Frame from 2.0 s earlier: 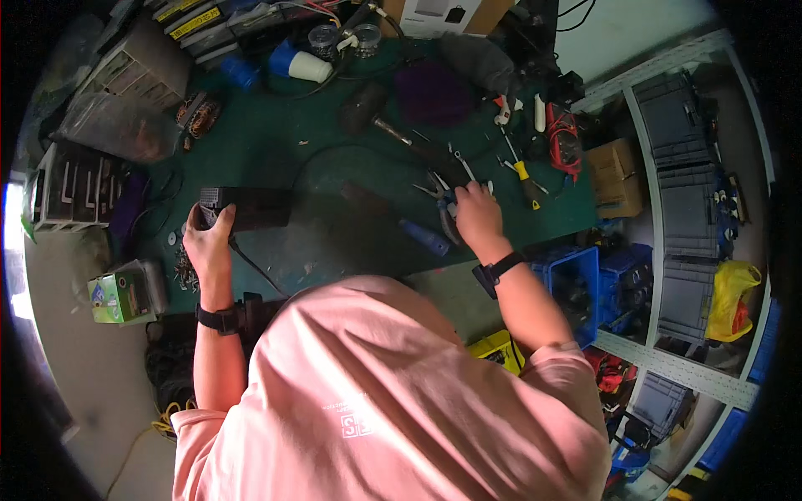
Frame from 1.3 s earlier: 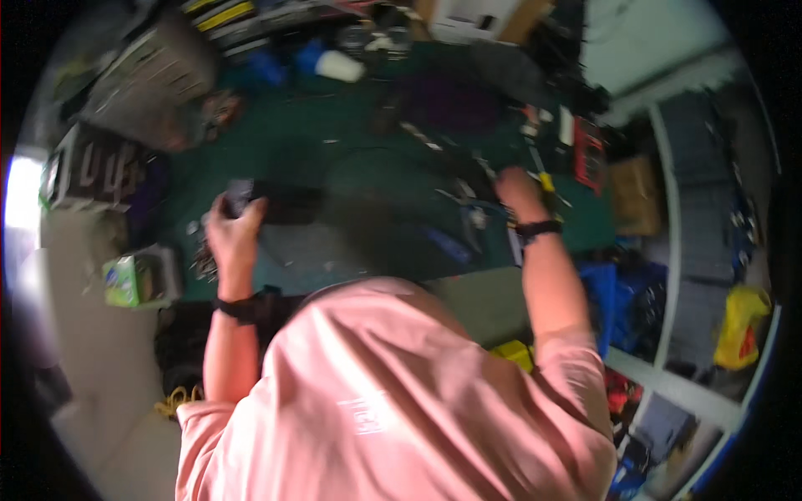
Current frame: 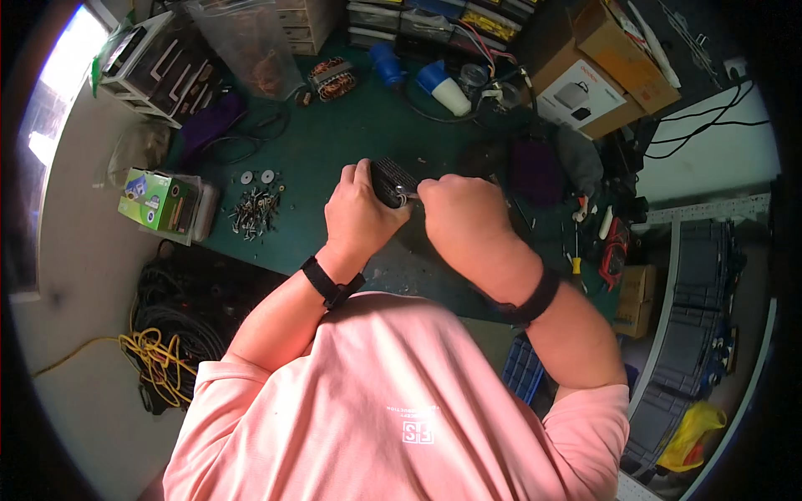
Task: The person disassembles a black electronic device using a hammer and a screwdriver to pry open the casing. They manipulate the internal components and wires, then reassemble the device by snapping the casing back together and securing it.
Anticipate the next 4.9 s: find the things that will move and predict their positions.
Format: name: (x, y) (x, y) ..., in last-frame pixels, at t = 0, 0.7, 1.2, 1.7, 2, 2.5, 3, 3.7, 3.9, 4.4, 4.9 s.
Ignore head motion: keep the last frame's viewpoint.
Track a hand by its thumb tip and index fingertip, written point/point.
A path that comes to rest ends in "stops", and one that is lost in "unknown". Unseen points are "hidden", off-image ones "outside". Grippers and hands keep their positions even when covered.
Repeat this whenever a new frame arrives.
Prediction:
black electronic device with cable: (392, 183) (416, 196) (427, 201) (417, 215) (408, 216) (408, 215) (424, 227) (387, 226) (391, 230) (375, 227) (375, 227)
small silver wrench: (415, 195) (437, 210) (458, 210) (450, 215) (454, 221) (461, 230) (468, 241) (424, 236) (428, 241) (429, 244) (430, 251)
left hand: (402, 198)/(368, 162) (426, 208)/(406, 171) (436, 216)/(420, 169) (434, 225)/(419, 177) (430, 232)/(416, 181) (433, 239)/(424, 185) (404, 246)/(423, 193) (369, 243)/(377, 207) (376, 245)/(387, 209) (335, 240)/(323, 195) (331, 248)/(326, 249)
right hand: (430, 204)/(431, 206) (446, 210)/(450, 213) (472, 211)/(471, 213) (453, 210)/(455, 215) (444, 209)/(448, 213) (432, 201)/(436, 197) (463, 241)/(460, 228) (425, 242)/(426, 236) (432, 249)/(434, 240) (437, 255)/(441, 240) (476, 265)/(480, 249)

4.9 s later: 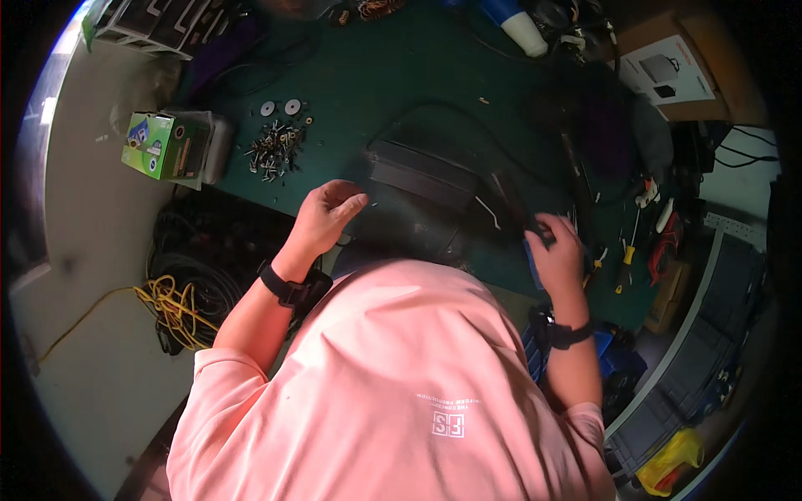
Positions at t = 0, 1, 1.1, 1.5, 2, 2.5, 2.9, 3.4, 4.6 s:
black electronic device with cable: (422, 177) (423, 176) (421, 176) (422, 175) (427, 166) (423, 163) (418, 160) (412, 160) (425, 184)
small silver wrench: (489, 213) (489, 213) (486, 213) (476, 214) hidden hidden hidden hidden (480, 234)
blue-handled scraper: (526, 235) hidden hidden hidden hidden hidden hidden hidden (573, 243)
left hand: (365, 196)/(359, 194) (392, 161)/(385, 153) (389, 164)/(386, 153) (397, 170)/(397, 153) (441, 196)/(420, 141) (440, 189)/(414, 141) (438, 181)/(408, 143) (426, 173)/(404, 153) (337, 182)/(330, 168)
right hand: (530, 235)/(538, 217) (425, 171)/(436, 154) (423, 172)/(435, 155) (425, 175)/(436, 153) (440, 201)/(435, 149) (437, 200)/(429, 151) (438, 195)/(423, 151) (431, 183)/(429, 144) (590, 270)/(606, 250)

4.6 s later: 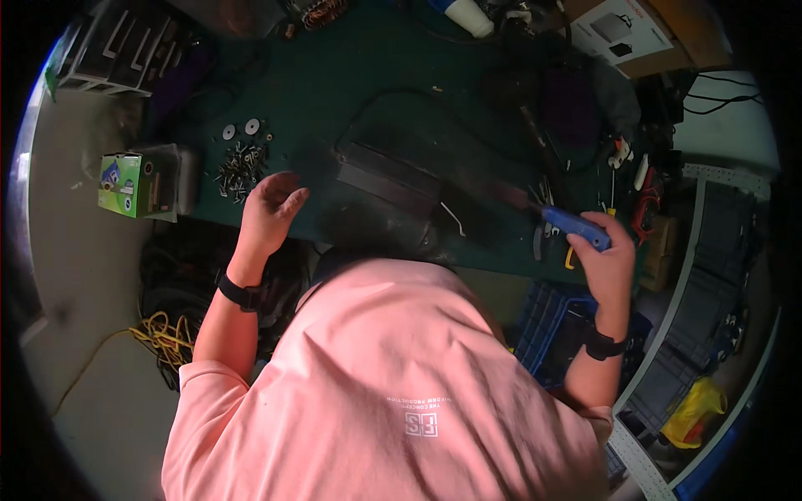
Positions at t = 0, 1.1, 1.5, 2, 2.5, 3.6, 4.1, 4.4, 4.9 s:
blue-handled scraper: (548, 214) (349, 165) (339, 167) (315, 173) (303, 174) (555, 237) (554, 234) (561, 237) (579, 225)
left hand: (305, 192)/(296, 180) (316, 225)/(307, 206) (317, 216)/(310, 197) (323, 217)/(318, 197) (352, 189)/(336, 162) (342, 198)/(363, 128) (356, 200)/(384, 136) (360, 198)/(390, 138) (349, 198)/(368, 151)
right hand: (572, 239)/(585, 216) (389, 156)/(396, 114) (377, 159)/(379, 119) (351, 166)/(343, 135) (332, 164)/(324, 132) (571, 262)/(596, 243) (564, 255)/(585, 235) (571, 260)/(592, 244) (598, 249)/(616, 238)

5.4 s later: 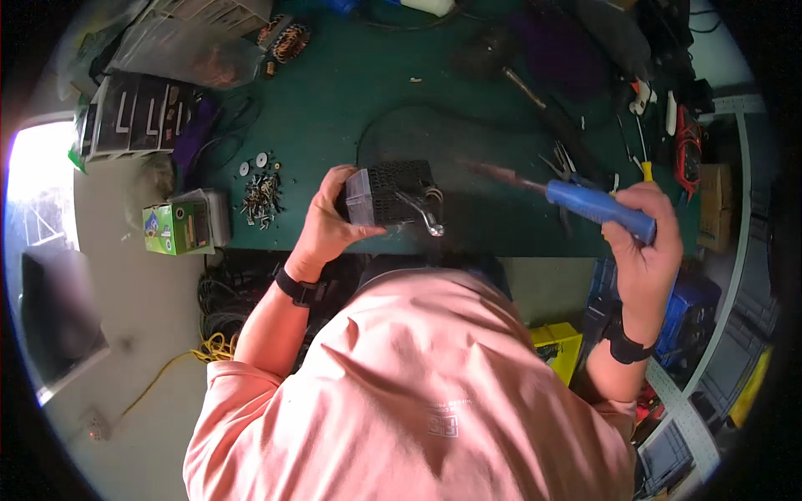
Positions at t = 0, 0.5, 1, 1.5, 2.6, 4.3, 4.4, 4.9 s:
black electronic device with cable: (388, 194) (380, 202) (411, 191) (417, 186) (419, 182) (421, 195) (420, 195) (416, 189)
small silver wrench: (421, 214) (434, 219) (477, 207) stops
blue-handled scraper: (554, 192) (517, 196) (467, 200) (395, 218) (399, 209) (276, 216) (277, 217) (406, 149)
left hand: (383, 234)/(360, 175) (382, 237)/(358, 177) (400, 211)/(398, 163) (404, 206)/(402, 158) (405, 198)/(404, 156) (406, 205)/(408, 147) (406, 205)/(408, 147) (401, 209)/(400, 149)
right hand: (600, 223)/(621, 197) (591, 232)/(617, 201) (585, 225)/(611, 180) (532, 227)/(543, 179) (523, 220)/(527, 174) (438, 187)/(427, 143) (441, 187)/(431, 142) (575, 126)/(583, 86)

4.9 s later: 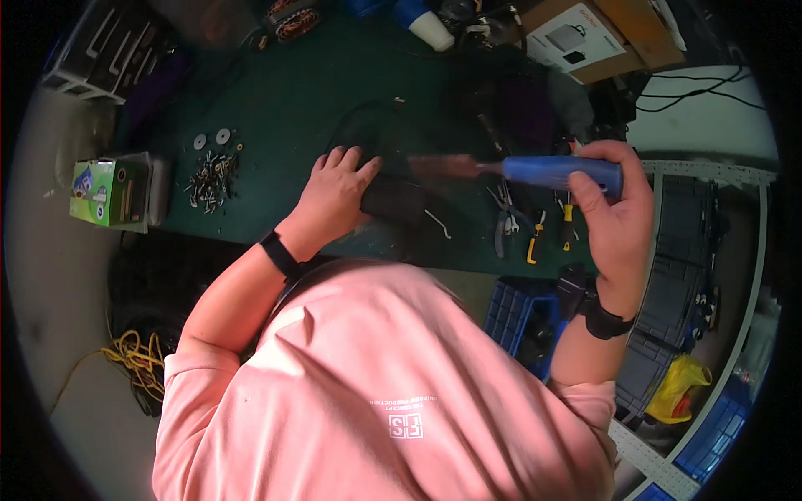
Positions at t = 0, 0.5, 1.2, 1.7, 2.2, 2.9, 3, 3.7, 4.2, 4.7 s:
blue-handled scraper: (509, 168) (476, 189) (467, 204) stops
black rubber mallet: (484, 119) (484, 119) (484, 119) (478, 113) (446, 151) (337, 214) (349, 197) (372, 183) (445, 236) (498, 209)
left hand: (363, 215)/(378, 159) (326, 188)/(322, 137) (327, 219)/(346, 159) (323, 219)/(304, 170) (309, 217)/(296, 204) (266, 210)/(259, 211) (272, 217)/(263, 215) (321, 227)/(315, 180) (360, 202)/(365, 153) (365, 196)/(360, 149)
right hand: (566, 177)/(576, 154) (500, 201)/(500, 198) (550, 214)/(560, 209) (493, 154)/(501, 146) (481, 215)/(484, 206) (419, 247)/(425, 232) (414, 234)/(426, 223) (428, 228)/(440, 229) (455, 278)/(465, 286) (485, 267)/(486, 278)

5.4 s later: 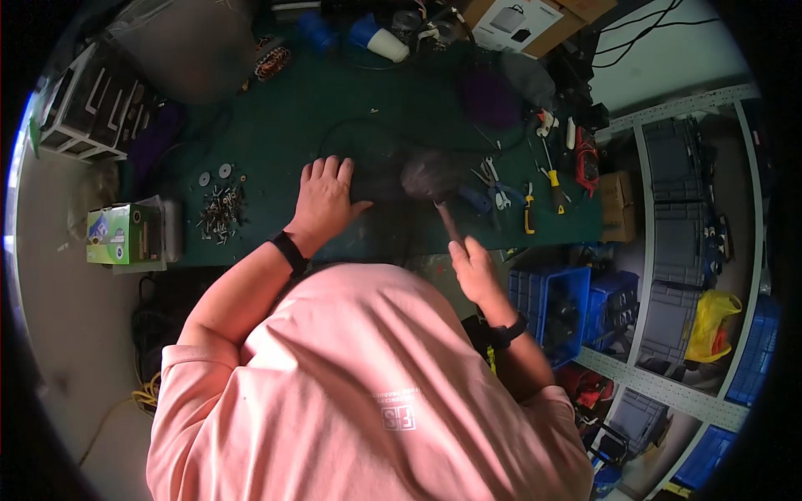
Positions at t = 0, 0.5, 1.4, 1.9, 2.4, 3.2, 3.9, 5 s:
black electronic device with cable: (377, 184) (333, 204) (333, 204) (333, 204) (333, 204) (367, 173) (370, 178) (404, 179)
small silver wrench: (423, 217) (423, 217) (423, 217) (423, 217) (423, 217) (423, 217) (406, 222) (422, 216)
black rubber mallet: (435, 190) (386, 192) (368, 155) (354, 142) (337, 151) (457, 108) (463, 114) (463, 114)
left hand: (364, 203)/(350, 160) (327, 214)/(306, 170) (290, 237)/(282, 228) (298, 237)/(291, 228) (292, 236)/(285, 228) (361, 202)/(318, 149) (335, 177)/(287, 165) (363, 191)/(381, 152)
right hand: (454, 242)/(462, 255) (425, 232)/(440, 232) (410, 201)/(425, 209) (408, 195)/(419, 194) (390, 191)/(408, 209) (482, 135)/(496, 135) (401, 215)/(395, 171) (400, 208)/(398, 159)

